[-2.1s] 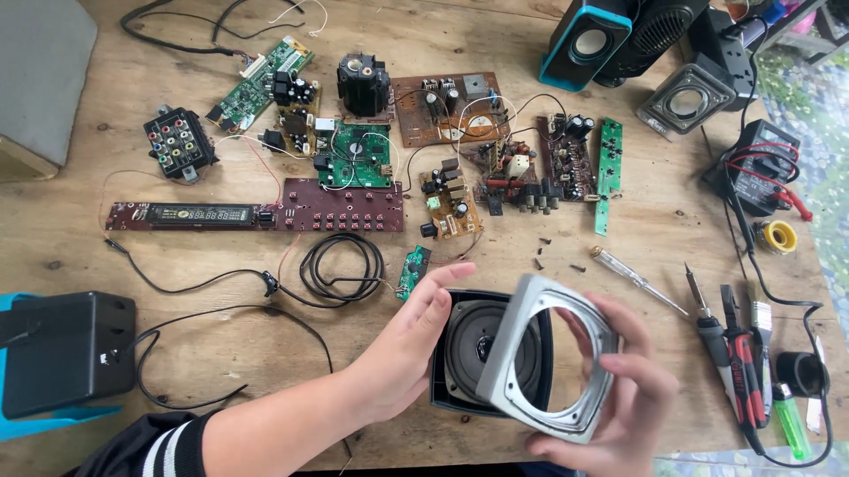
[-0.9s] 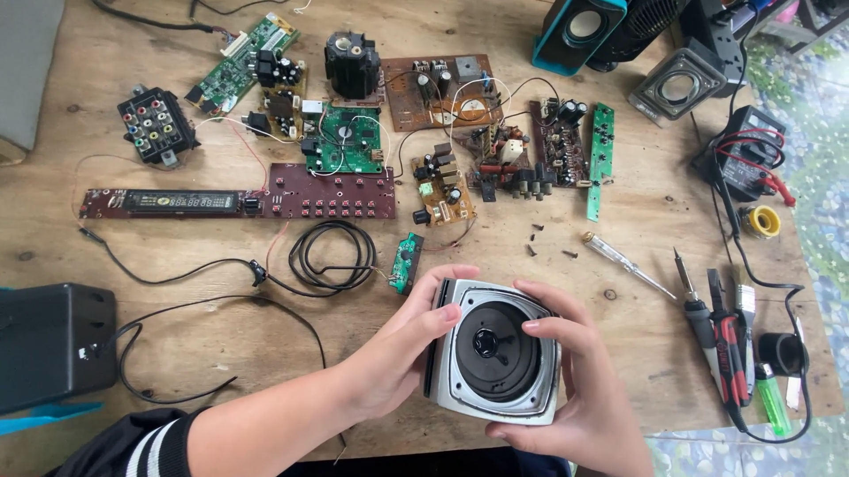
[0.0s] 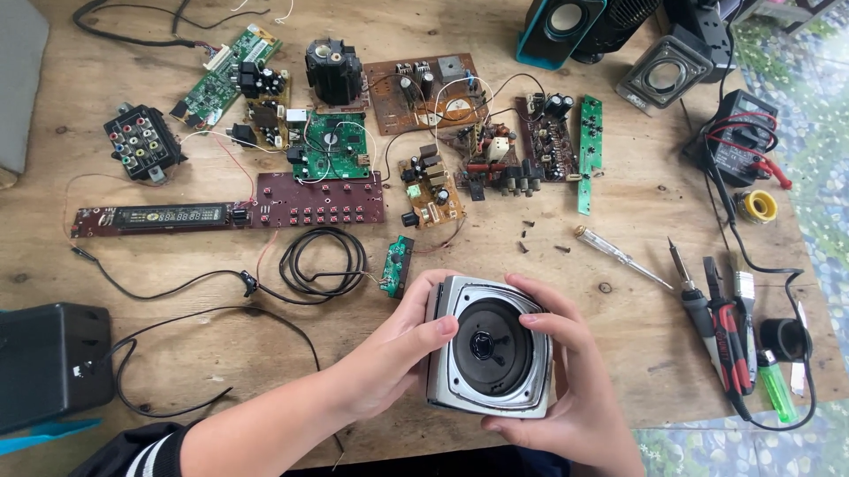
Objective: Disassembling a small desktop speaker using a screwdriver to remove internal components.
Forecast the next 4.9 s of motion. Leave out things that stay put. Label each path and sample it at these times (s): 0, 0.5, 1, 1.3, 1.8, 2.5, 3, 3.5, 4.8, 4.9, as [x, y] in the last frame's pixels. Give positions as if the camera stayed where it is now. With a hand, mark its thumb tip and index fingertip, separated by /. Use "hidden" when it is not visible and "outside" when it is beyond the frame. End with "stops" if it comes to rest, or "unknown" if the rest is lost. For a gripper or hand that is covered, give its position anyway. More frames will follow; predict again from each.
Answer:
silver speaker front frame: [494, 347] [504, 339] [595, 299] [574, 313] [574, 313] [574, 313] [574, 313] [577, 310] stops
round black speaker driver: [488, 346] [489, 341] [458, 322] [464, 337] [471, 385] [614, 314] [576, 311] [577, 312] [569, 312] [569, 311]
black and silver speaker housing: [482, 344] [470, 345] [457, 326] [462, 338] [458, 370] [454, 345] stops
left hand: [455, 319]/[468, 291] [433, 286]/[465, 285] [413, 271]/[442, 269] [427, 287]/[450, 279] [448, 335]/[465, 313] [429, 296]/[444, 287] stops
right hand: [488, 426]/[521, 322] [497, 416]/[550, 317] [565, 325]/[621, 296] [547, 385]/[584, 330] [446, 423]/[473, 344] [575, 337]/[644, 280] [535, 341]/[580, 282] [543, 343]/[583, 284] [540, 351]/[577, 289] [540, 350]/[578, 287]

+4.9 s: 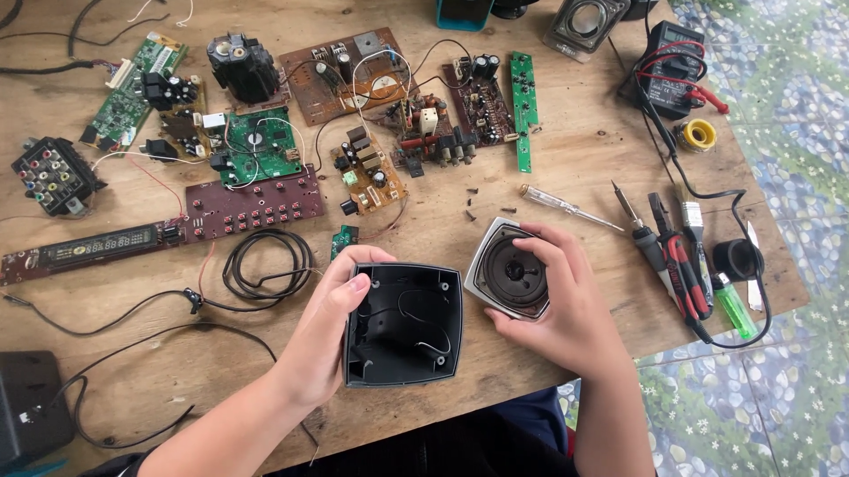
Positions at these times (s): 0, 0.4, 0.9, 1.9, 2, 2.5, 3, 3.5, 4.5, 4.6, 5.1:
silver speaker front frame: [511, 269] [511, 268] [512, 281] [533, 347] [520, 357] [453, 378] [395, 373] [384, 360] [388, 353] [385, 354] [378, 351]
round black speaker driver: [515, 270] [514, 270] [512, 283] [520, 339] [511, 345] [466, 354] [417, 358] [410, 344] [418, 333] [416, 334] [410, 330]
black and silver speaker housing: [403, 325] [404, 324] [404, 325] [422, 341] [419, 343] [393, 348] [374, 338] [364, 336] [380, 332] stops
left hand: [367, 278]/[388, 271] [367, 277]/[388, 269] [367, 278]/[388, 271] [389, 303]/[418, 281] [392, 307]/[418, 284] [390, 298]/[418, 281] [376, 288]/[405, 271] [364, 282]/[398, 268] [362, 272]/[400, 270] [362, 271]/[402, 269] [355, 271]/[396, 264]
right hand: [494, 313]/[518, 245] [493, 312]/[517, 244] [495, 330]/[514, 254] [509, 404]/[541, 321] [500, 410]/[527, 327] [456, 413]/[471, 333] [408, 423]/[416, 334] [400, 408]/[406, 314] [407, 419]/[453, 289] [406, 420]/[450, 298] [403, 416]/[455, 281]

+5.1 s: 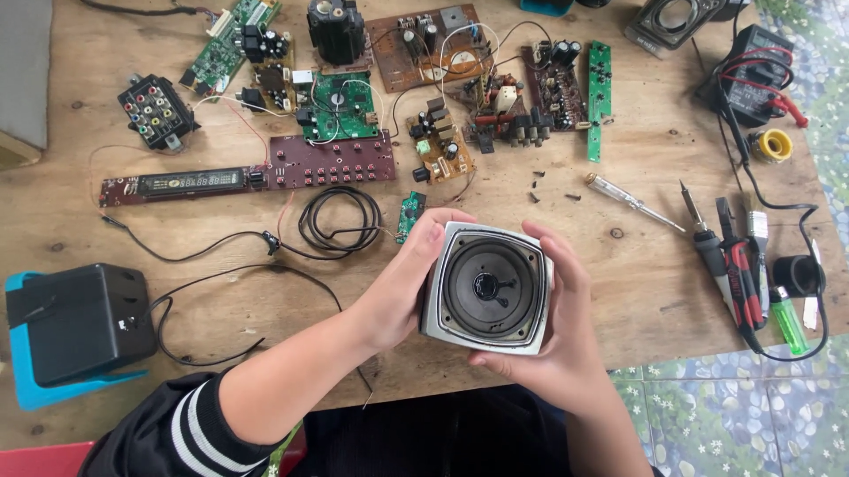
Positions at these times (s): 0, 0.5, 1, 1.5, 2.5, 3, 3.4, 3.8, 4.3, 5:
silver speaker front frame: [488, 288] [485, 292] [528, 265] [550, 263] [506, 295] [488, 326] [492, 346] [491, 334] [487, 327] [493, 308]
round black speaker driver: [488, 286] [485, 291] [535, 267] [557, 261] [509, 271] [490, 302] [502, 325] [502, 303] [665, 212] [697, 237]
black and silver speaker housing: [458, 284] [457, 288] [463, 287] [464, 271] [485, 285] [499, 293] stops
left hand: [442, 225]/[472, 226] [453, 241]/[466, 223] [445, 229]/[460, 234] [423, 227]/[456, 213] [464, 285]/[479, 261] [452, 295]/[461, 274] [455, 313]/[483, 292] [469, 297]/[474, 275] [456, 293]/[447, 286] [469, 288]/[462, 283]
right hand: [478, 362]/[545, 242] [467, 358]/[542, 240] [516, 340]/[590, 246] [531, 328]/[611, 248] [514, 323]/[551, 254] [586, 353]/[588, 304] [511, 387]/[515, 351] [522, 341]/[568, 358] [677, 217]/[675, 193] [706, 238]/[689, 236]

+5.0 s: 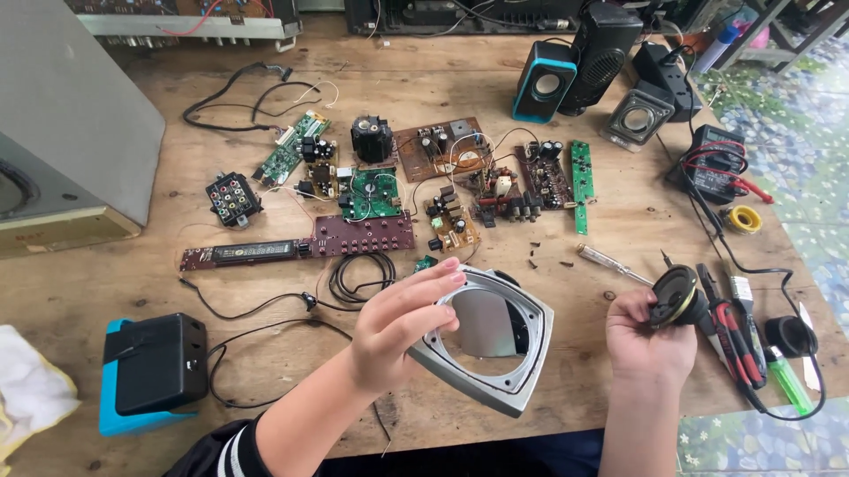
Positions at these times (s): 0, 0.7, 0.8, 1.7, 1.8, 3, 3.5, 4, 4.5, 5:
silver speaker front frame: [483, 335] [444, 267] [445, 280] [440, 285] [442, 286] [444, 289] [448, 289] [452, 295] [532, 318] [563, 308]
round black speaker driver: [677, 297] [623, 309] [559, 316] [438, 297] [440, 297] [444, 293] [448, 296] [451, 306] [516, 347] [568, 306]
left hand: [465, 320]/[459, 316] [417, 244]/[429, 240] [418, 248]/[430, 261] [394, 253]/[403, 257] [397, 256]/[405, 256] [426, 275]/[421, 265] [425, 279]/[425, 256] [428, 292]/[425, 273] [483, 321]/[502, 312] [552, 313]/[546, 327]
right hand: [685, 298]/[669, 296] [587, 315]/[629, 278] [525, 350]/[569, 290] [422, 327]/[433, 286] [424, 328]/[435, 285] [439, 339]/[480, 263] [449, 333]/[494, 261] [471, 343]/[524, 253] [549, 340]/[550, 297] [606, 341]/[591, 328]

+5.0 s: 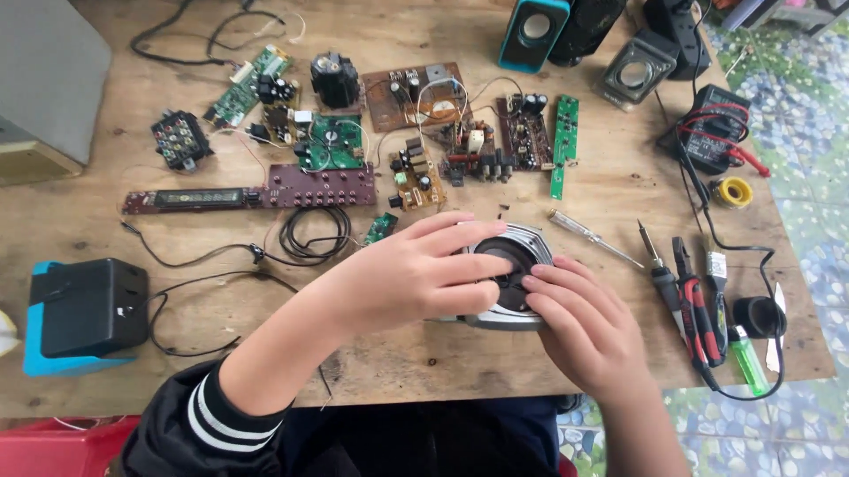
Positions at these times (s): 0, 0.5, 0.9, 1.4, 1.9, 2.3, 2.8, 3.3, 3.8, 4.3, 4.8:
silver speaker front frame: [501, 276] [437, 267] [418, 267] [417, 280] [407, 285] [429, 288] [466, 233] [507, 254] [471, 270] stops
round black speaker driver: [505, 274] [435, 267] [420, 266] [421, 281] [412, 286] [410, 292] [426, 301] [441, 310] [410, 325] [403, 329] [401, 324]
black and silver speaker housing: [478, 318] [478, 318] [478, 318] [410, 300] [423, 311] [423, 307] [453, 318] [425, 332] [409, 341] stops
left hand: [487, 280]/[476, 295] [401, 269]/[405, 284] [389, 353]/[414, 265] [416, 349]/[355, 252] [397, 347]/[354, 257] [399, 346]/[361, 259] [437, 366]/[431, 314] [439, 367]/[404, 343] [367, 345]/[347, 362] [392, 381]/[363, 345] [389, 374]/[350, 310]
right hand: [541, 313]/[529, 299] [465, 292]/[463, 291] [446, 292]/[450, 294] [446, 309]/[449, 304] [441, 307]/[426, 303] [477, 335]/[431, 310] [486, 251]/[473, 252] [529, 270]/[520, 269] [465, 354]/[479, 284] [423, 368]/[425, 312] [397, 371]/[401, 300]

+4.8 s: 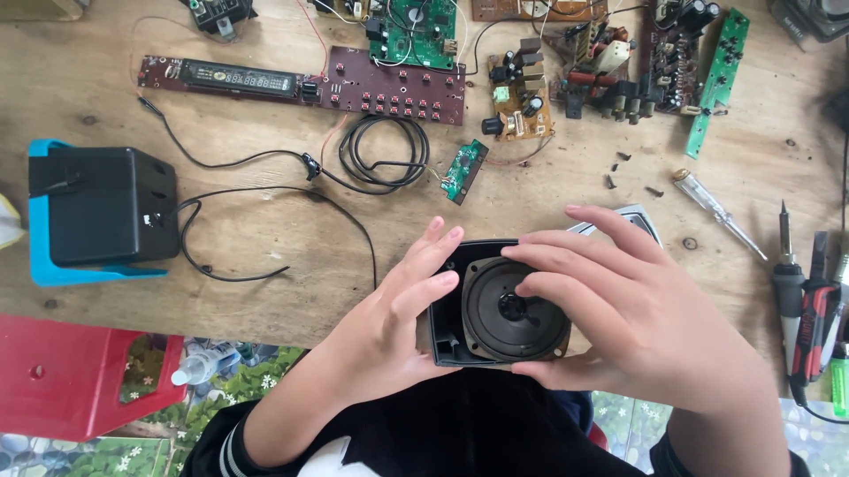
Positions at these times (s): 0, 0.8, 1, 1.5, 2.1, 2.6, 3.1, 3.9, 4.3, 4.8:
round black speaker driver: [515, 309] [488, 306] [491, 304] [491, 303] [492, 299] [491, 300] [496, 300] [499, 300] [501, 301] [508, 302]
left hand: [477, 356]/[456, 283] [475, 355]/[478, 293] [475, 353]/[482, 295] [473, 354]/[468, 287] [471, 347]/[475, 295] [478, 355]/[485, 292] [481, 347]/[481, 302] [485, 349]/[482, 276] [485, 345]/[486, 279] [495, 343]/[502, 297]
right hand: [501, 365]/[527, 282] [502, 376]/[484, 285] [502, 366]/[495, 291] [501, 369]/[527, 288] [504, 366]/[529, 274] [505, 368]/[528, 276] [508, 364]/[541, 292] [516, 375]/[544, 272] [545, 393]/[567, 329] [579, 384]/[558, 335]

